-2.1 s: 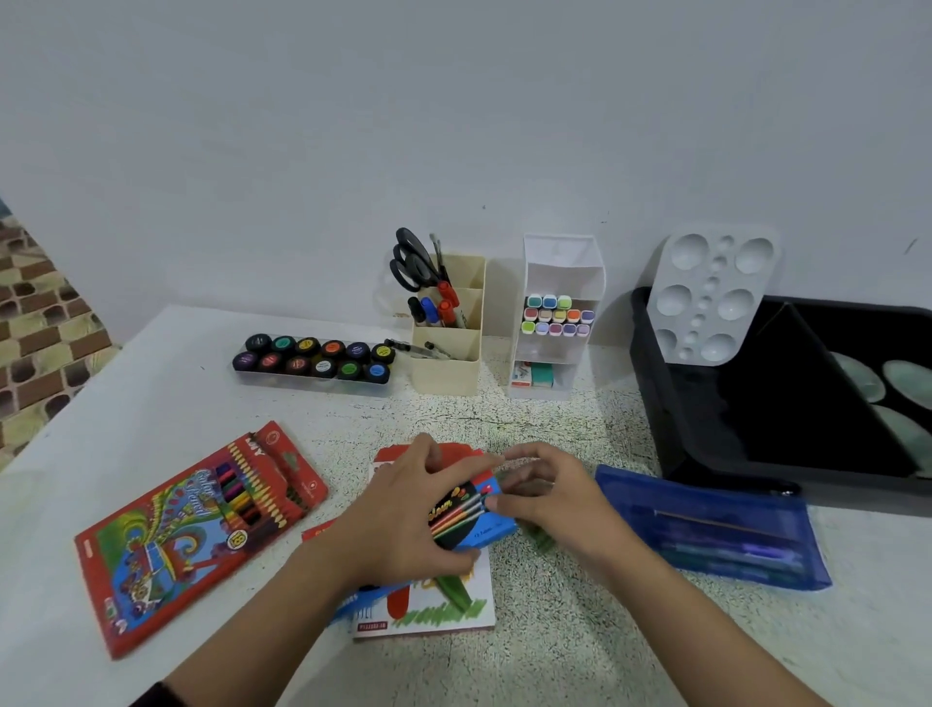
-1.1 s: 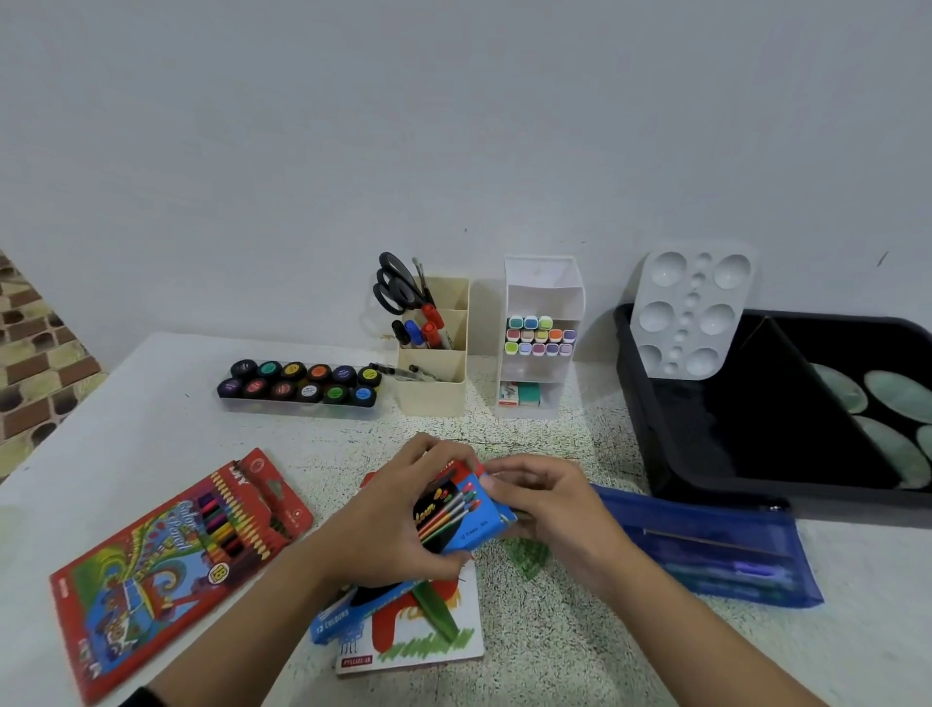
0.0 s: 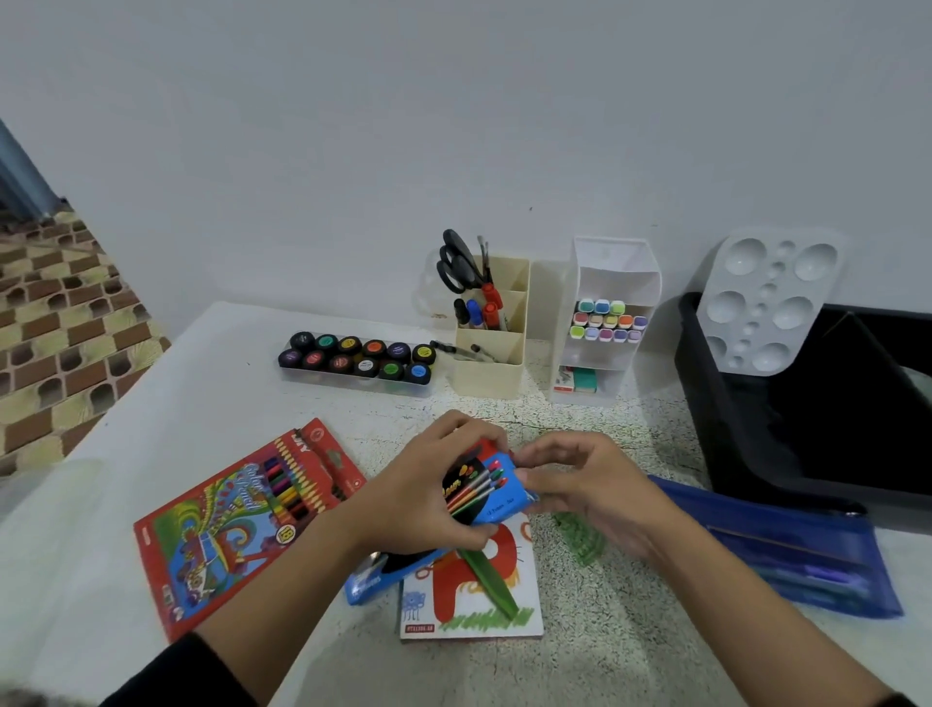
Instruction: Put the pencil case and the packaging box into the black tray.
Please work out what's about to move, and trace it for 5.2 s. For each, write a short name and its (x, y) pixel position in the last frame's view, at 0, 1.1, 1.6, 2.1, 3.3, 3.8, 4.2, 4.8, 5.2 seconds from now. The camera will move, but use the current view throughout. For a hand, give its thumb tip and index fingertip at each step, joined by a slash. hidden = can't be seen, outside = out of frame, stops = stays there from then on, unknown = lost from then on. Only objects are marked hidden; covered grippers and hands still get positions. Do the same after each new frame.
blue and red watercolour box: (437, 531) (441, 525) (447, 529) (444, 544) (451, 563) (448, 555) (452, 546) (442, 555) (470, 550)
left hand: (498, 527)/(511, 445) (504, 495)/(500, 419) (516, 491)/(501, 423) (454, 434)/(458, 436) (536, 538)/(528, 467) (533, 524)/(521, 461) (530, 502)/(516, 448) (466, 449)/(475, 444) (324, 440)/(332, 431)
right hand: (519, 482)/(517, 465) (523, 456)/(517, 455) (519, 453)/(521, 448) (493, 445)/(494, 446) (531, 479)/(518, 470) (517, 469)/(520, 466) (535, 458)/(520, 460) (505, 454)/(486, 459) (438, 449)/(420, 446)

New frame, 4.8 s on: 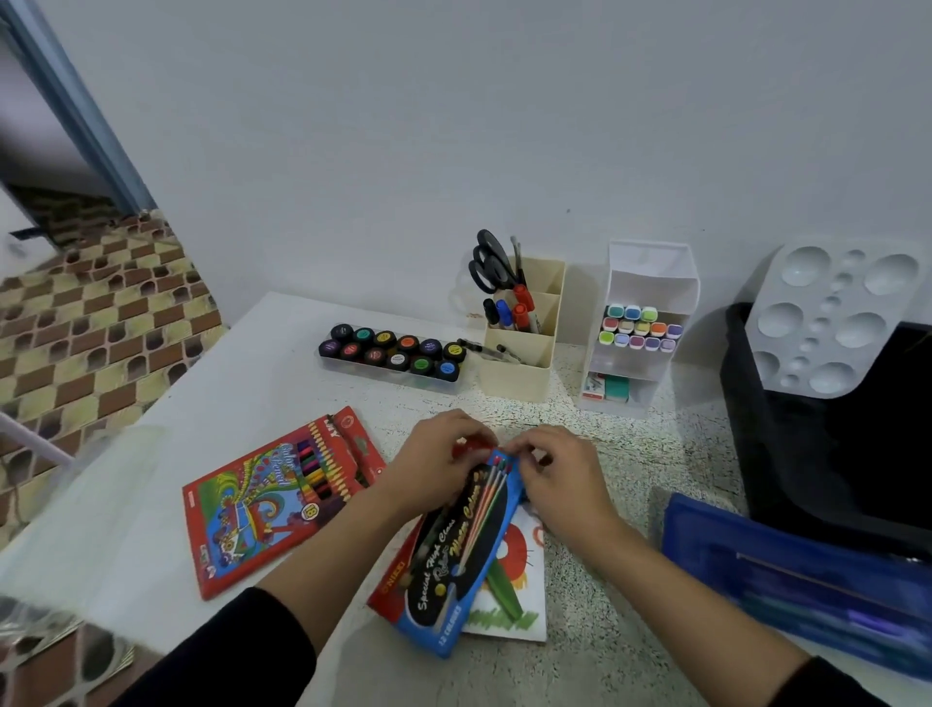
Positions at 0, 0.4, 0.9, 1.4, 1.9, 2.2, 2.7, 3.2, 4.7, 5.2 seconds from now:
blue and red watercolour box: (454, 550) (474, 548) (470, 524) stops
clear tray of paint pots: (392, 357) (392, 357) (392, 357) (383, 356) (375, 379) (367, 380) (367, 377) (358, 376) (358, 364) (453, 386)
clear plastic paint set lid: (87, 518) (87, 518) (102, 502) (200, 343) (342, 349) (363, 373) (364, 370) (353, 370) (352, 357) (448, 380)
left hand: (484, 447)/(494, 443) (347, 427)/(355, 418) (158, 468)/(131, 430) (249, 354)/(257, 302) (345, 382)/(382, 323) (395, 405)/(434, 349) (413, 408)/(440, 357) (414, 387)/(437, 356) (327, 385)/(351, 333) (398, 423)/(433, 331)
right hand: (522, 456)/(502, 459) (455, 445)/(438, 440) (341, 382)/(348, 349) (370, 374)/(409, 330) (374, 413)/(410, 340) (423, 415)/(460, 355) (438, 391)/(452, 369) (419, 373)/(426, 375) (372, 401)/(412, 339) (460, 447)/(508, 348)

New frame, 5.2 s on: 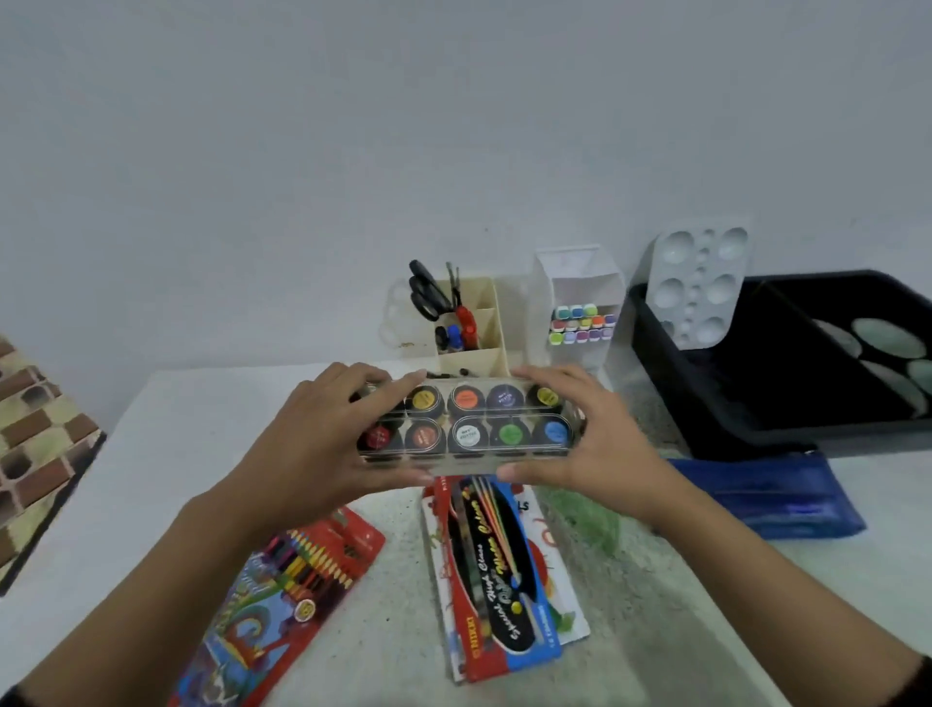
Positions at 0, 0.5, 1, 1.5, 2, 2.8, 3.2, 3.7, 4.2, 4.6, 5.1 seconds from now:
blue and red watercolour box: (492, 568) (492, 568) (492, 568) (492, 568) (492, 568) (492, 568) (492, 568) (503, 559) (642, 470) (817, 354) (760, 385)
clear tray of paint pots: (466, 420) (794, 403) (778, 352) (720, 376) stops
clear plastic paint set lid: (466, 415) (798, 398) (783, 343) (722, 372) stops
left hand: (427, 474)/(420, 371) (795, 453)/(754, 355) (734, 344)/(700, 304) (705, 366)/(667, 334) (713, 367)/(676, 336) (656, 414)/(667, 416) (485, 496)/(455, 471) (489, 505)/(463, 462) (632, 421)/(598, 406) (783, 319)/(750, 316) (763, 393)/(737, 379)
right hand: (499, 478)/(506, 370) (856, 463)/(798, 362) (793, 378)/(811, 351) (709, 388)/(734, 358) (735, 385)/(736, 377) (737, 385)/(731, 381) (574, 474)/(564, 473) (507, 508)/(505, 491) (645, 419)/(635, 393) (815, 315)/(816, 287) (766, 375)/(764, 329)

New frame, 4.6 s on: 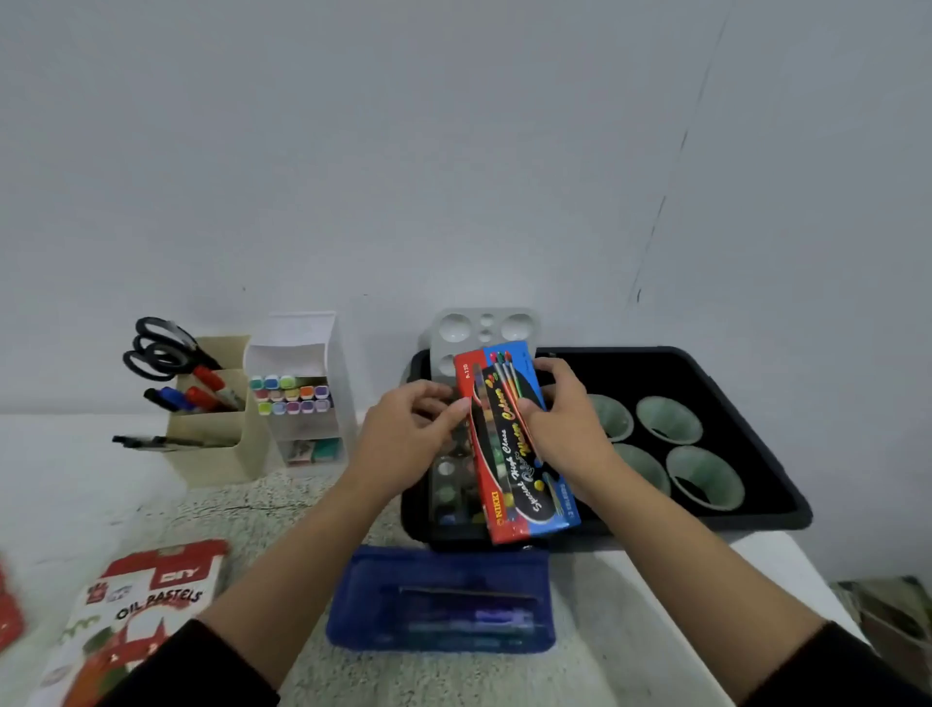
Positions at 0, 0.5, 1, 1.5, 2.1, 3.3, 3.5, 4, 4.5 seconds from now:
blue and red watercolour box: (514, 440) (524, 463) (518, 463) (531, 457) stops
clear tray of paint pots: (453, 474) (453, 474) (466, 458) (465, 461) (458, 463) (458, 463) (458, 463) (458, 463) hidden
clear plastic paint set lid: (453, 469) (453, 469) (466, 453) (465, 457) (458, 458) (458, 458) (458, 458) (458, 458) hidden
red colour pencil box: (7, 615) (7, 615) (7, 615) (7, 615) (7, 615) outside outside outside (341, 477)
oil pastels box: (131, 630) (131, 630) (131, 630) (131, 630) (131, 630) (116, 639) (114, 635) (48, 612) (337, 493)
left hand: (469, 402)/(456, 394) (479, 477)/(480, 457) (471, 471)/(467, 472) (454, 476)/(459, 476) outside (11, 588)/(28, 591) (22, 578)/(49, 588) (18, 563)/(39, 514) (299, 434)/(310, 402)
right hand: (517, 397)/(523, 368) (522, 454)/(538, 403) (498, 485)/(504, 472) (492, 461)/(497, 465) (171, 586)/(185, 550) (105, 577)/(161, 516) (114, 573)/(173, 529) (58, 537)/(157, 505) (368, 470)/(394, 422)

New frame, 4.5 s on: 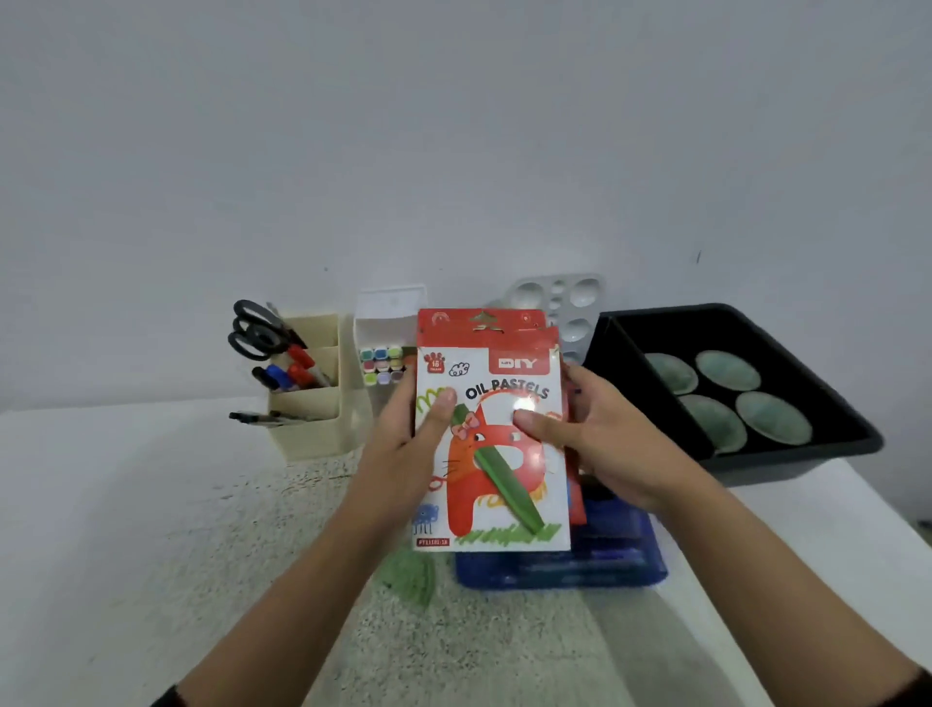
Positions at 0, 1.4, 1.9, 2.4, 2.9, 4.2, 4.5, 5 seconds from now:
red colour pencil box: (498, 423) (550, 415) (545, 363) stops
oil pastels box: (491, 439) (576, 416) stops
blue mesh pencil case: (568, 551) (568, 551) (568, 551) (565, 554) (497, 601) (468, 632) (445, 648) (400, 667)
green plastic protractor: (408, 574) (408, 574) (408, 574) (408, 574) (408, 574) (408, 574) (408, 574) (392, 553)
left hand: (450, 388)/(449, 360) (591, 421)/(558, 393) (495, 464)/(510, 458) (493, 517)/(492, 494) (587, 575)/(594, 543) (393, 596)/(387, 614) (381, 632)/(391, 646) (319, 676)/(292, 682)
right hand: (515, 416)/(520, 376) (593, 413)/(596, 389) (639, 457)/(677, 488) (633, 527)/(628, 503) (582, 579)/(583, 552) (547, 594)/(538, 589) (494, 625)/(489, 601) (404, 564)/(396, 525)

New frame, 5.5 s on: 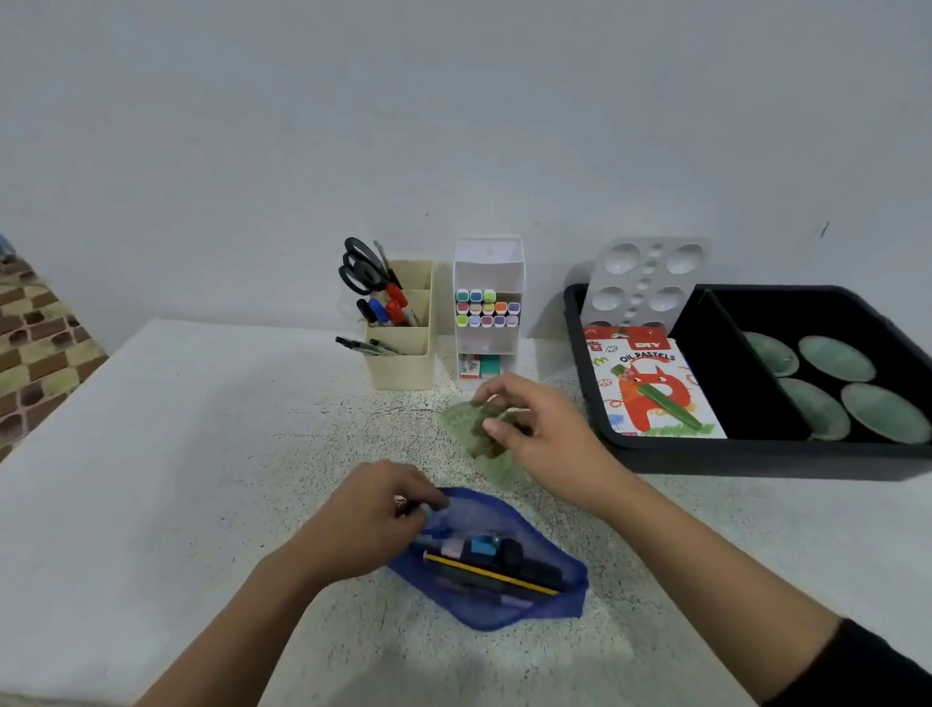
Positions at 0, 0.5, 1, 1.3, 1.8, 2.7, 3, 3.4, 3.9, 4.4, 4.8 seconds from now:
blue mesh pencil case: (484, 561) (488, 511) (500, 508) (486, 516) (524, 485) (676, 371) (786, 321) (751, 361) (742, 367) (701, 368) (691, 367)
left hand: (421, 505)/(453, 503) (432, 473)/(458, 473) (407, 516)/(396, 465) (427, 495)/(417, 466) (446, 446)/(456, 441) (602, 261)/(601, 257) (659, 345)/(649, 315) (646, 384)/(641, 361) (593, 379)/(617, 361) (560, 378)/(580, 367) (551, 377)/(567, 361)
right hand: (487, 425)/(475, 409) (494, 503)/(493, 514) (386, 489)/(400, 474) (435, 464)/(446, 468) (504, 427)/(524, 454) (670, 378)/(657, 369) (779, 317)/(775, 321) (756, 364)/(750, 345) (739, 362)/(740, 349) (701, 362)/(703, 336) (695, 354)/(692, 334)

